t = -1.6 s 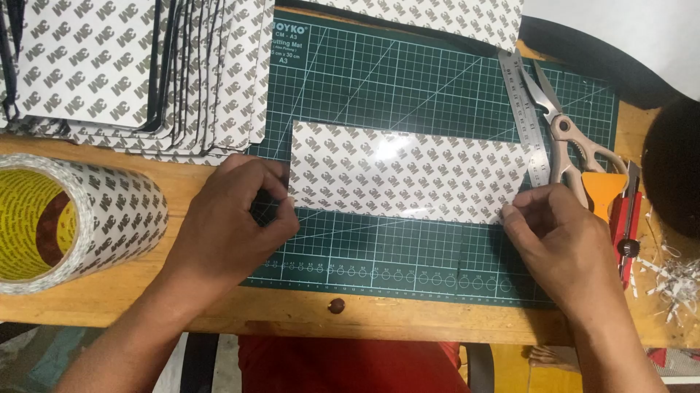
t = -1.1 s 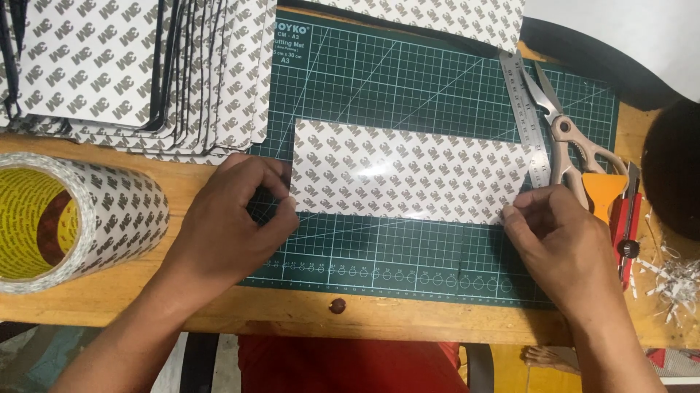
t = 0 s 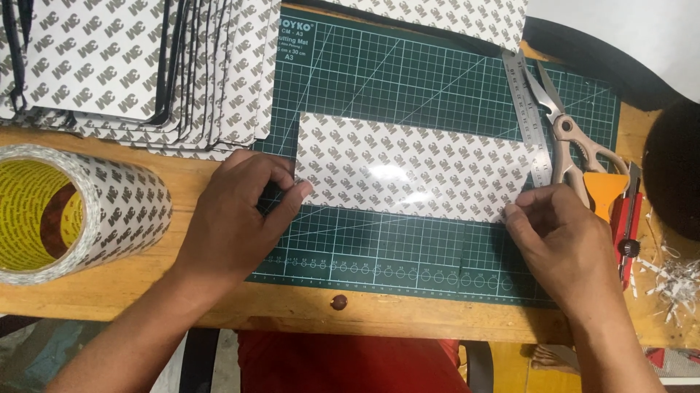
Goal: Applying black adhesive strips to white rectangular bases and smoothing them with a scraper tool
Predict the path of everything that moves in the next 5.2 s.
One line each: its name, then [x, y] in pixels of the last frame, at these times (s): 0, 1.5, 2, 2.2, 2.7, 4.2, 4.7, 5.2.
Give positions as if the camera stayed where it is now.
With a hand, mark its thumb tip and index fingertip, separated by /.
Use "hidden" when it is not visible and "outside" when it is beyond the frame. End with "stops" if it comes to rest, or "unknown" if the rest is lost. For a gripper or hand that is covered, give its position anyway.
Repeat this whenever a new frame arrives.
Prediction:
right hand: [510, 211]/[519, 209] [512, 213]/[520, 209] [511, 214]/[521, 207] [512, 212]/[522, 208] [507, 216]/[525, 210] [510, 220]/[500, 185] [503, 219]/[497, 185] [484, 215]/[494, 185]

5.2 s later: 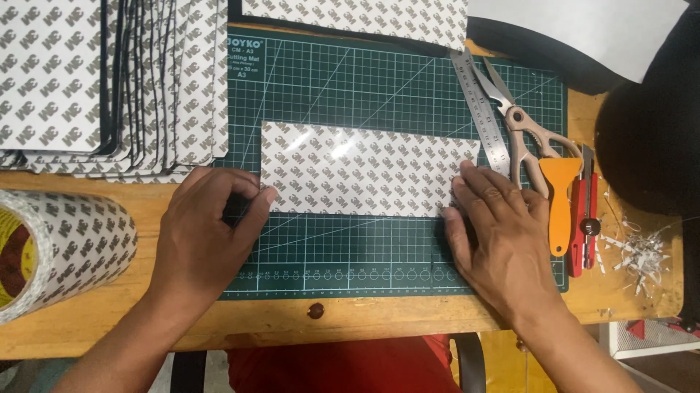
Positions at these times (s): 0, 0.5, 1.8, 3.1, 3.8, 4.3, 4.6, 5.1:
left hand: [271, 202]/[257, 203] [267, 199]/[255, 208] [274, 199]/[257, 207] [274, 199]/[263, 202] [274, 197]/[264, 199] [273, 201]/[267, 196] [273, 200]/[267, 193] [278, 202]/[269, 187]

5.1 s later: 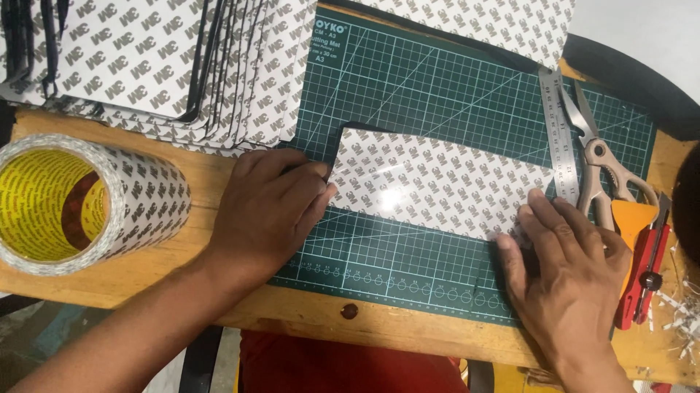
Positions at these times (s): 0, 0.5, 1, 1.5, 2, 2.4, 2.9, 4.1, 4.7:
left hand: [333, 196]/[327, 179] [332, 193]/[326, 186] [333, 194]/[327, 188] [334, 193]/[319, 196] [333, 195]/[320, 197] [334, 194]/[323, 194] [335, 194]/[319, 191] stops
right hand: [500, 235]/[520, 211] [511, 242]/[491, 193] [510, 256]/[466, 208] [451, 261]/[441, 214] [419, 266]/[412, 214] [399, 260]/[392, 209] [383, 255]/[376, 207] [369, 238]/[366, 189] [361, 227]/[363, 179]

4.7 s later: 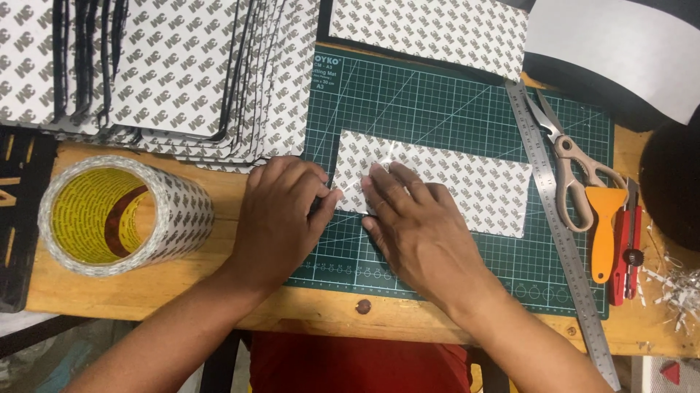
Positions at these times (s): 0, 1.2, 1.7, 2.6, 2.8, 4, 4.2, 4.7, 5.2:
orange plastic scraper: [605, 218] [605, 218] [605, 218] [609, 215] [604, 213] [443, 178] [444, 169] [442, 163] [502, 172]
left hand: [340, 195]/[324, 200] [402, 254]/[384, 165] [396, 251]/[382, 164] [400, 235]/[382, 170] [428, 251]/[425, 188] [420, 233]/[418, 172] [422, 236]/[417, 173] [425, 242]/[419, 170] [425, 242]/[422, 169]
right hand: [365, 223]/[363, 182] [377, 233]/[368, 187] [430, 234]/[428, 183] [601, 236]/[623, 208] [590, 241]/[612, 213] [440, 213]/[445, 178] [439, 201]/[448, 164] [456, 195]/[443, 158] [552, 208]/[508, 169]

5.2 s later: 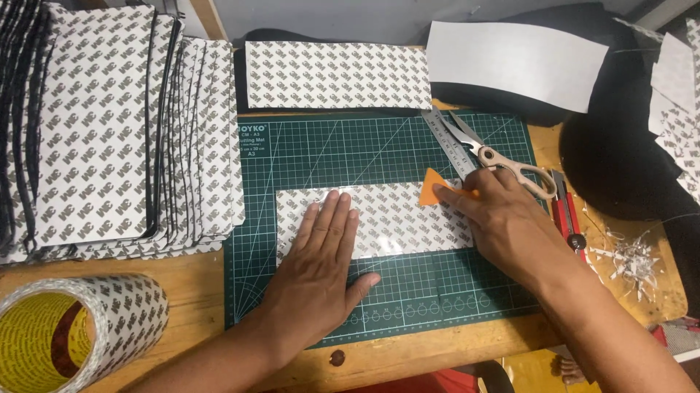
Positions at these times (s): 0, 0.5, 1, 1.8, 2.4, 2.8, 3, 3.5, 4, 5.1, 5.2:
orange plastic scraper: [439, 190] [462, 191] [401, 231] [478, 235] [403, 237] [365, 211] [342, 200] [341, 220] [299, 201] [294, 225] [302, 228]
left hand: [379, 276]/[358, 209] [379, 277]/[359, 207] [380, 278]/[360, 209] [380, 278]/[363, 208] [400, 303]/[377, 249] [400, 312]/[371, 254] [399, 313]/[364, 262] [401, 323]/[363, 260] [403, 327]/[361, 283] [407, 340]/[369, 263] [406, 339]/[367, 261]
right hand: [486, 215]/[439, 188] [504, 213]/[466, 192] [483, 266]/[402, 228] [521, 269]/[478, 236] [442, 273]/[407, 232] [395, 238]/[369, 212] [366, 229]/[346, 197] [377, 245]/[348, 218] [337, 226]/[307, 201] [332, 241]/[303, 218] [349, 246]/[312, 224]

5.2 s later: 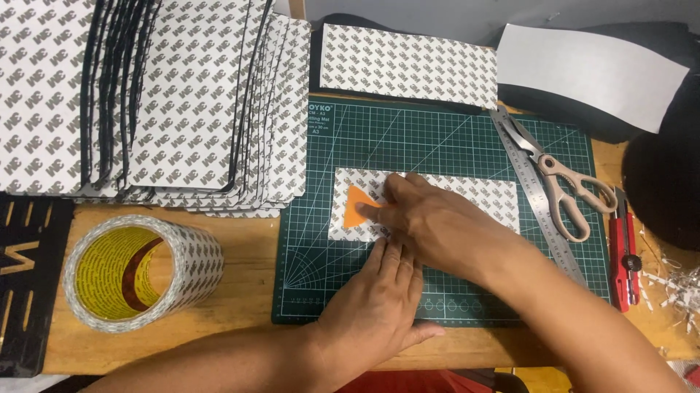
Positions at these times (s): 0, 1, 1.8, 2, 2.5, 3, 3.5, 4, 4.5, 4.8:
orange plastic scraper: [361, 207] hidden [469, 236] [500, 246] [508, 234] [510, 182] [481, 220] [476, 176] [433, 180] [429, 182]
left hand: [446, 333]/[415, 250] [383, 217]/[383, 206] [352, 240]/[364, 256] [353, 239]/[361, 252] [424, 266]/[430, 227] [425, 270]/[429, 229] [430, 276]/[431, 226] stops
right hand: [398, 234]/[364, 207] [399, 232]/[389, 243] [522, 268]/[471, 234] [540, 287]/[505, 249] [511, 270]/[510, 231] [508, 210]/[507, 178] [493, 261]/[483, 221] [479, 205]/[476, 173] [433, 216]/[432, 182] [432, 217]/[427, 185]

